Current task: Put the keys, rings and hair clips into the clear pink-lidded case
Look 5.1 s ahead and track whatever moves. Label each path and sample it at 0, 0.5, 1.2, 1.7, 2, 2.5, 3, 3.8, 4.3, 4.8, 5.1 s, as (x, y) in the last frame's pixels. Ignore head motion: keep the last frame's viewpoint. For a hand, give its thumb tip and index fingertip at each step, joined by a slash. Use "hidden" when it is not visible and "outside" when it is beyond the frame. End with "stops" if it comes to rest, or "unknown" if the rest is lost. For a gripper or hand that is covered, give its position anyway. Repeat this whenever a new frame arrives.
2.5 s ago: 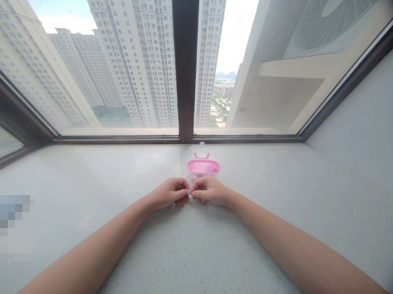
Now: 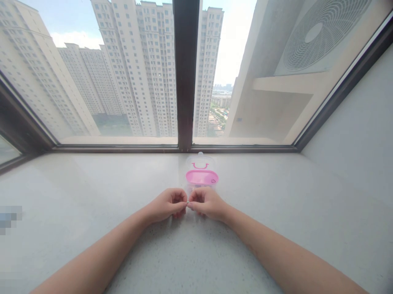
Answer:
small silver ring: (187, 204) (187, 205) (187, 203) (186, 203) (187, 202) (218, 169) (213, 175) (212, 175) hidden hidden hidden
left hand: (190, 205)/(186, 207) (188, 206)/(186, 206) (185, 206)/(186, 204) (186, 205)/(185, 203) (186, 206)/(186, 204) (185, 207)/(188, 198) (185, 206)/(187, 198) (184, 206)/(187, 198) (173, 182)/(171, 191) (170, 190)/(172, 189) (173, 193)/(173, 194)
right hand: (187, 206)/(191, 206) (188, 206)/(191, 206) (190, 208)/(190, 206) (187, 205)/(189, 207) (189, 207)/(190, 208) (219, 169)/(219, 171) (215, 175)/(215, 177) (214, 174)/(212, 177) (213, 182)/(212, 176) (191, 216)/(180, 200) (190, 215)/(181, 200)

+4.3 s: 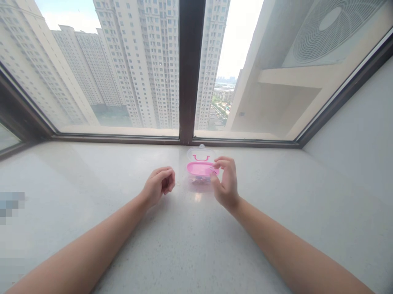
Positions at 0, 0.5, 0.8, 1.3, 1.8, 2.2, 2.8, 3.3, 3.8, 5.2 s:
thin small ring: hidden (173, 183) (173, 183) (173, 179) (188, 193) stops
left hand: (173, 172)/(172, 181) (170, 181)/(172, 180) (173, 183)/(173, 184) (172, 177)/(173, 179) (186, 192)/(188, 197) (186, 194)/(187, 194) (186, 193)/(188, 194) (187, 190)/(187, 192) (188, 192)/(187, 193) (188, 190)/(184, 189)
right hand: (214, 173)/(214, 168) (190, 205)/(181, 190) (190, 204)/(181, 191) (189, 202)/(182, 191) (190, 196)/(191, 200) (190, 196)/(192, 201) (192, 194)/(192, 200) (192, 192)/(193, 199) (191, 192)/(193, 196) (191, 195)/(190, 197)

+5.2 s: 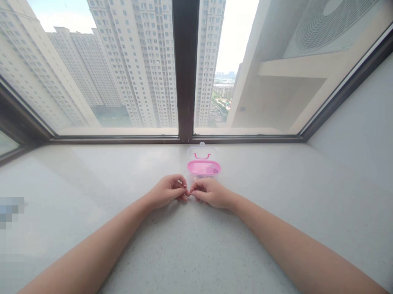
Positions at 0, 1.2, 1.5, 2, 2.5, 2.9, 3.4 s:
left hand: (190, 190)/(185, 189) (190, 191)/(189, 195) (190, 190)/(189, 196) (190, 190)/(186, 197) (187, 183)/(182, 193) (184, 186)/(183, 193) (186, 192)/(186, 197)

